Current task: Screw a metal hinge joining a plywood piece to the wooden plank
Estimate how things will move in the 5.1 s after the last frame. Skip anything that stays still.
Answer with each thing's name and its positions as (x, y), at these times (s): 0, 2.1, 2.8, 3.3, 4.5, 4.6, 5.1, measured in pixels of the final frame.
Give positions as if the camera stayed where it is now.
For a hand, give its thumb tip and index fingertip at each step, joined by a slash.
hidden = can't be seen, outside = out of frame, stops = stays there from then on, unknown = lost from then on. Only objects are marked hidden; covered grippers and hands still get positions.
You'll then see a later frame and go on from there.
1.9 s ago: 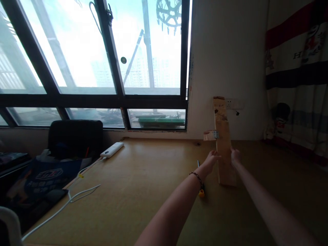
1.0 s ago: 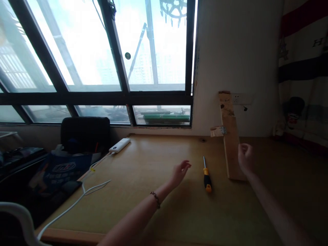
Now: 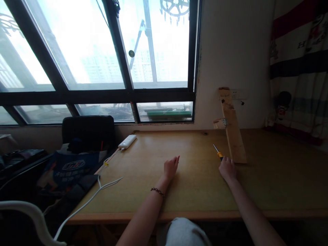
yellow and black screwdriver: (220, 155) (225, 159) stops
left hand: (179, 157)/(178, 164) (180, 158)/(181, 164) (185, 157)/(187, 159) (185, 157)/(188, 161) (183, 157)/(186, 161) (183, 157)/(186, 161) (183, 157)/(183, 163)
right hand: (225, 162)/(224, 160) (164, 206)/(162, 215) unknown

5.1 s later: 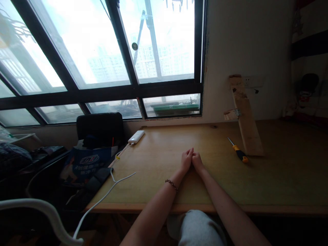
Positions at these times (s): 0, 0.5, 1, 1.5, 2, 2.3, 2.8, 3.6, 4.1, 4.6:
left hand: (193, 149)/(194, 156) (193, 149)/(194, 156) (193, 149)/(194, 156) (193, 149)/(194, 156) (193, 149)/(194, 156) (193, 149)/(194, 155) (193, 149)/(194, 156) (193, 149)/(188, 160) (232, 136)/(230, 135) (252, 136)/(249, 136)
right hand: (190, 155)/(187, 158) (190, 155)/(188, 157) (190, 155)/(188, 157) (190, 155)/(188, 157) (190, 155)/(187, 157) (190, 155)/(187, 157) (190, 155)/(187, 157) (268, 141)/(270, 138) (259, 139)/(255, 141) (260, 139)/(255, 143)

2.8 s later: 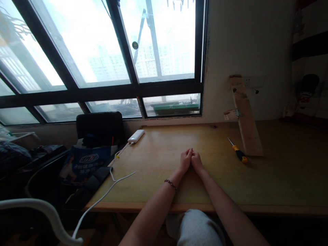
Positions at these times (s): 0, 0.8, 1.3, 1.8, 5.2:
wooden plank with hinged plywood piece: (245, 116) (245, 116) (247, 116) (249, 117) (195, 148)
left hand: (192, 149)/(194, 156) (192, 149)/(187, 159) (232, 136)/(230, 135) (252, 137)/(249, 136) (190, 155)/(189, 153)
right hand: (189, 155)/(187, 157) (267, 142)/(270, 139) (258, 139)/(255, 141) (260, 139)/(254, 143) (201, 146)/(201, 143)

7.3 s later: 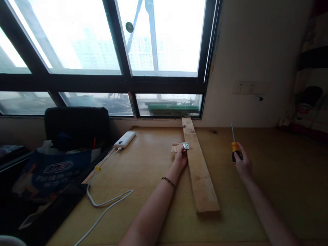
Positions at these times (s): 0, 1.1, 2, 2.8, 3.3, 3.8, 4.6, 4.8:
yellow and black screwdriver: (235, 148) (199, 128) (196, 129) (197, 128) (198, 128) (197, 128) (191, 137) (193, 137)
right hand: (235, 152)/(237, 144) (194, 126)/(196, 130) (190, 129)/(194, 130) (190, 129)/(195, 128) (192, 127)/(197, 127) (191, 128)/(197, 127) (189, 140)/(192, 133) (193, 140)/(192, 133)

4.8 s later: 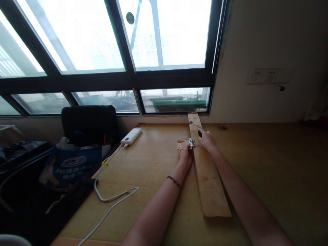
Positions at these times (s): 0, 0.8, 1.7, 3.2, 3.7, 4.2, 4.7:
yellow and black screwdriver: (199, 134) (200, 132) (201, 145) (198, 142) (198, 141) (207, 140) (216, 141)
right hand: (200, 136)/(199, 129) (199, 137)/(196, 133) (191, 139)/(190, 139) unknown

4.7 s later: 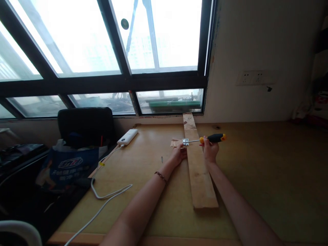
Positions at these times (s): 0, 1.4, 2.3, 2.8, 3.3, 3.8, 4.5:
right hand: (204, 137)/(204, 138) (200, 138)/(200, 138) stops

